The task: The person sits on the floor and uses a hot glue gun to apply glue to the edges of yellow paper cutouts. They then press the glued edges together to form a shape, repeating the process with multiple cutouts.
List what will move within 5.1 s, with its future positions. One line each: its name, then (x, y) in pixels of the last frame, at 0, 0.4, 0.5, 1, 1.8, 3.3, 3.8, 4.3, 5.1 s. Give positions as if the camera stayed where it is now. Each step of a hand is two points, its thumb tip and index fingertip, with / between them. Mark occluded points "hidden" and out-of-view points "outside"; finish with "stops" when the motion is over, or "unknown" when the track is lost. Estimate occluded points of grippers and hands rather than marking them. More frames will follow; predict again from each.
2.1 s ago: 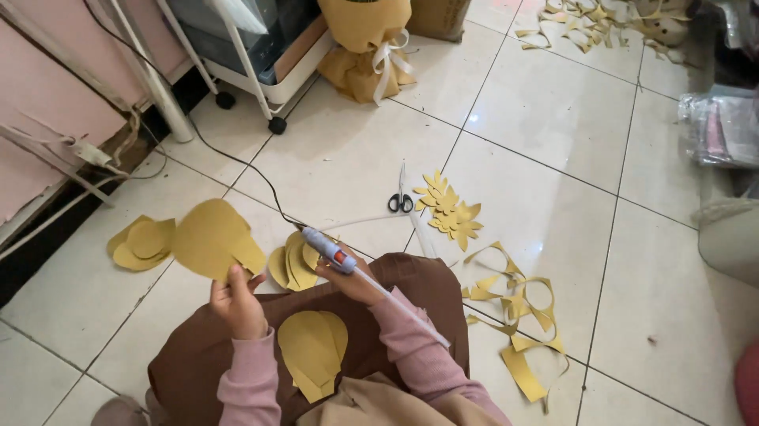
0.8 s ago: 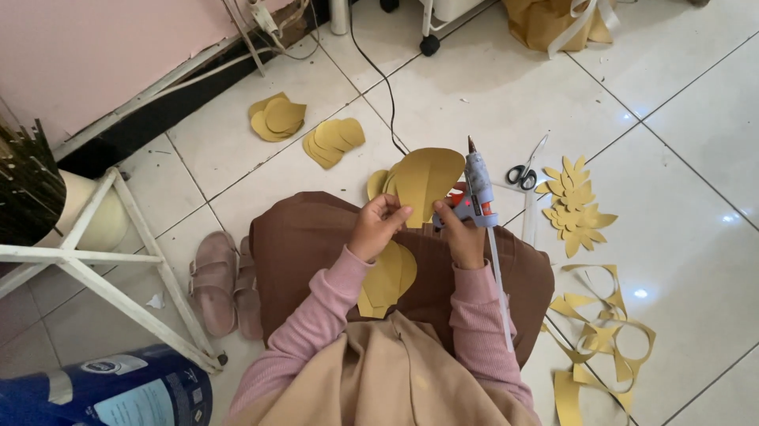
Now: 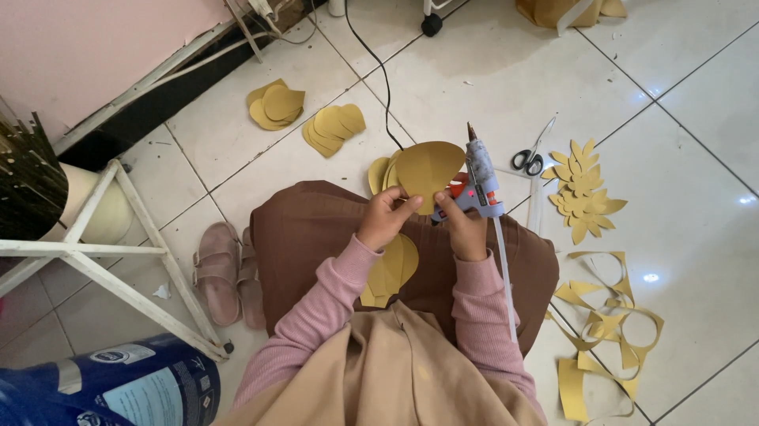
lavender hot glue gun: (479, 180) (478, 180) (476, 180) (538, 182) (523, 178) (493, 181) (433, 195) (435, 195) (448, 186)
yellow paper petal: (428, 173) (426, 164) (422, 159) (420, 161) (440, 176) stops
yellow paper petal: (384, 270) (384, 270) (384, 270) (384, 270) (387, 265) (425, 142) (404, 127) (408, 125) (399, 109)
left hand: (426, 193)/(416, 201) (425, 193)/(413, 204) (420, 190)/(411, 202) (410, 189)/(397, 191) (378, 249)/(375, 229) (402, 165)/(405, 178) (383, 146)/(391, 161) (386, 152)/(391, 172) (377, 153)/(380, 173)
right hand: (435, 193)/(449, 179) (434, 195)/(451, 177) (436, 192)/(452, 174) (499, 175)/(514, 168) (490, 180)/(510, 165) (464, 187)/(473, 174) (419, 209)/(431, 208) (421, 207)/(437, 211) (431, 191)/(440, 199)

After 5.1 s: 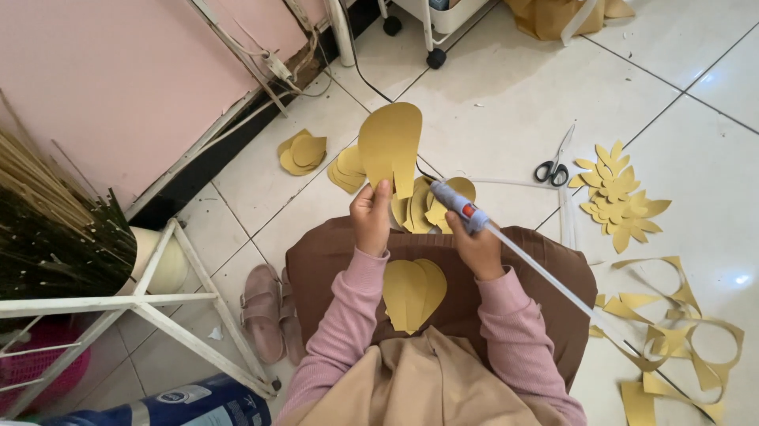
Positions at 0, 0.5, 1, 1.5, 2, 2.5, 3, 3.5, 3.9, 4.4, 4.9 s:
lavender hot glue gun: (459, 206) (501, 198) (498, 198) (497, 198) (495, 199) (578, 198) (552, 193) (544, 194) (540, 195) (462, 229) (478, 213)
yellow paper petal: (389, 144) (446, 190) (447, 207) (439, 202) (433, 196) (416, 192) (435, 212) stops
yellow paper petal: (404, 293) (404, 293) (404, 293) (404, 293) (404, 293) (404, 293) (404, 293) (418, 287) (415, 276) (381, 198) (404, 232)
yellow paper petal: hidden hidden hidden hidden hidden hidden (429, 283) (429, 283) (425, 277) (390, 187) (423, 237)
left hand: (385, 184)/(390, 202) (432, 207)/(431, 221) (443, 220)/(431, 222) (443, 217)/(432, 229) (440, 217)/(431, 232) (423, 218)/(415, 220) (406, 233)/(394, 234) (406, 299)/(388, 294) (389, 275)/(388, 265) (364, 216)/(359, 220) (382, 240)/(373, 247)
right hand: (442, 212)/(453, 219) (454, 213)/(471, 203) (452, 217)/(470, 203) (453, 217)/(469, 203) (450, 220)/(469, 203) (540, 193)/(550, 188) (521, 192)/(528, 187) (514, 194)/(521, 189) (511, 197)/(520, 189) (445, 238)/(447, 225) (444, 228)/(456, 219)

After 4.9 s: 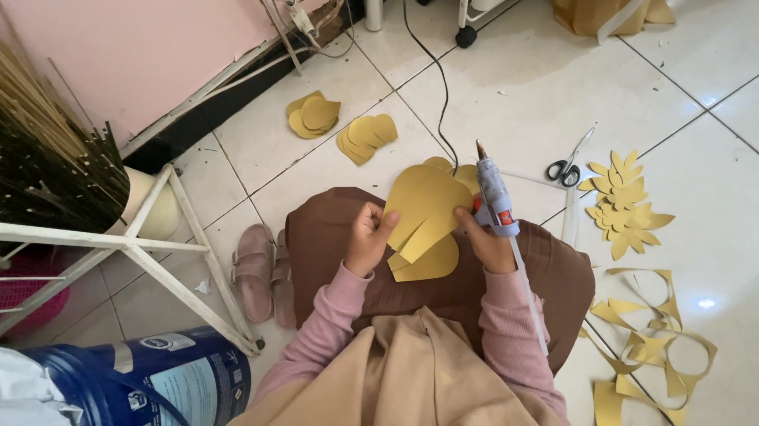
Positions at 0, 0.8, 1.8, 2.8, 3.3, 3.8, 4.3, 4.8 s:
lavender hot glue gun: (495, 198) (503, 201) (464, 215) (505, 188) (510, 190) (506, 190) (502, 190) (500, 187)
yellow paper petal: (420, 206) (414, 189) (404, 170) (445, 186) (453, 187) (455, 193) (449, 188) (447, 178)
yellow paper petal: (436, 214) (414, 277) stops
left hand: (391, 212)/(381, 218) (408, 204)/(408, 204) (399, 187)/(403, 181) (435, 201)/(437, 203) (437, 209)/(431, 205) (447, 217)/(433, 215) (448, 214)/(437, 222) (448, 206)/(439, 217)
right hand: (457, 209)/(470, 201) (477, 205)/(488, 200) (455, 224)/(467, 231) (462, 210)/(479, 193) (467, 207)/(484, 194) (463, 208)/(477, 199) stops

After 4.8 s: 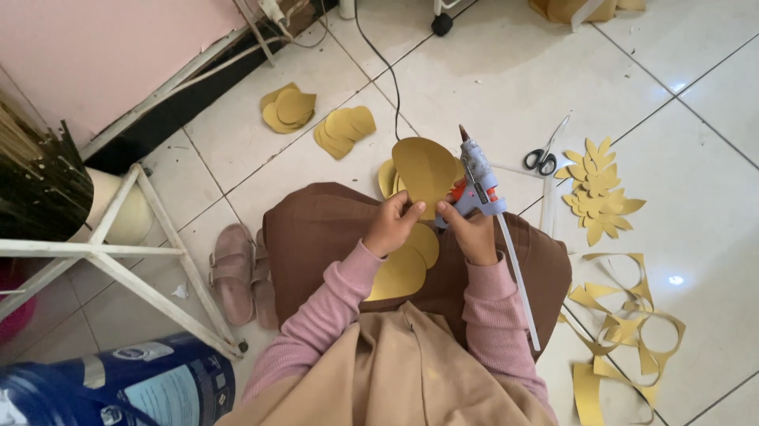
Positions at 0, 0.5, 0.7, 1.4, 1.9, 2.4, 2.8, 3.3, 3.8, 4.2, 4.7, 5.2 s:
lavender hot glue gun: (478, 180) (567, 185) (559, 182) (540, 181) (440, 210) (442, 209) (446, 198) (478, 187) (477, 191) (475, 190) (464, 187) (525, 181)
yellow paper petal: (398, 273) (398, 273) (398, 273) (393, 244) (368, 158) (379, 166) (375, 162) (422, 174) (427, 181) (420, 179) (415, 174) (400, 166)
left hand: (427, 201)/(419, 212) (412, 187)/(378, 168) (402, 218)/(390, 216) (385, 251)/(385, 244) (375, 182)/(375, 178) (377, 185)/(379, 179) (374, 185)/(377, 181) (416, 199)/(408, 193) (424, 208)/(413, 212) (422, 207)/(413, 217) (423, 205)/(412, 217) (419, 199)/(406, 204)
right hand: (439, 204)/(456, 188) (531, 180)/(536, 178) (523, 179)/(531, 175) (507, 182)/(515, 174) (424, 220)/(437, 209) (425, 221)/(447, 223) (429, 206)/(447, 209) (437, 205)/(448, 198) (436, 203)/(446, 199) (434, 206)/(449, 194) (429, 206)/(444, 189) (495, 183)/(505, 177)

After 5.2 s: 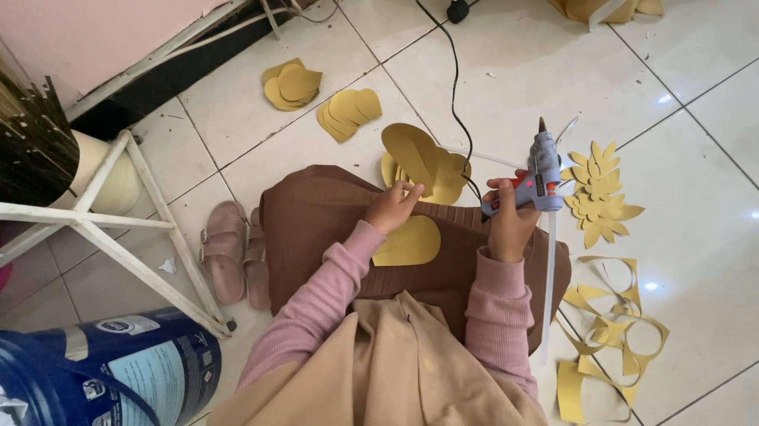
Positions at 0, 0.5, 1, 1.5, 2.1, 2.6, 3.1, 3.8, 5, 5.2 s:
lavender hot glue gun: (537, 179) (534, 178) (538, 178) (459, 194) (447, 199) (446, 197) (484, 178) (491, 181) (487, 184) (485, 182)
yellow paper petal: (408, 241) (408, 241) (420, 243) (389, 142) (395, 136) (389, 134) (434, 161) (448, 172) stops
left hand: (424, 189)/(410, 193) (396, 212)/(386, 215) (403, 236)/(400, 227) (368, 161)/(364, 158) (370, 156)/(365, 153) (363, 152)/(358, 149) (404, 173)/(400, 168) (433, 198)/(421, 201) (437, 200)/(424, 199) (438, 196)/(424, 207)
right hand: (506, 178)/(516, 173) (505, 178)/(513, 173) (506, 178)/(515, 173) (443, 201)/(449, 196) (438, 209)/(450, 215) (440, 204)/(452, 206) (443, 196)/(454, 187) stops

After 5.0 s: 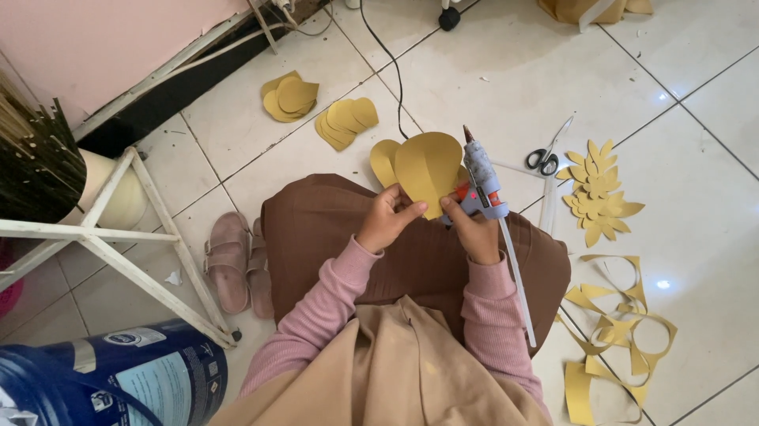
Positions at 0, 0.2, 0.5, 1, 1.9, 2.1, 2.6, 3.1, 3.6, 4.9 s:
lavender hot glue gun: (480, 182) (478, 181) (477, 180) (468, 179) (576, 186) (574, 184) (566, 181) (562, 180) (564, 182) (579, 187)
yellow paper petal: (384, 161) (384, 161) (384, 161) (384, 161) (384, 161) (384, 161) (384, 161) (389, 122) hidden hidden
yellow paper petal: (428, 169) (425, 170) (425, 167) (422, 163) (379, 151) (377, 149) (387, 153) (390, 149) (441, 188) (437, 182)
left hand: (431, 200)/(418, 200) (432, 197)/(419, 208) (426, 200)/(418, 211) (425, 195)/(422, 205) (385, 172)/(382, 176) (382, 174)/(379, 177) (392, 171)/(384, 175) (385, 168)/(375, 162) (428, 194)/(424, 185) (424, 182)/(412, 172)
right hand: (439, 196)/(446, 195) (440, 197)/(449, 191) (438, 197)/(450, 186) (431, 198)/(441, 192) (546, 175)/(543, 179) (543, 171)/(529, 180) (534, 176)/(541, 173) (531, 175)/(538, 174) (539, 171)/(530, 175) (551, 176)/(554, 174)

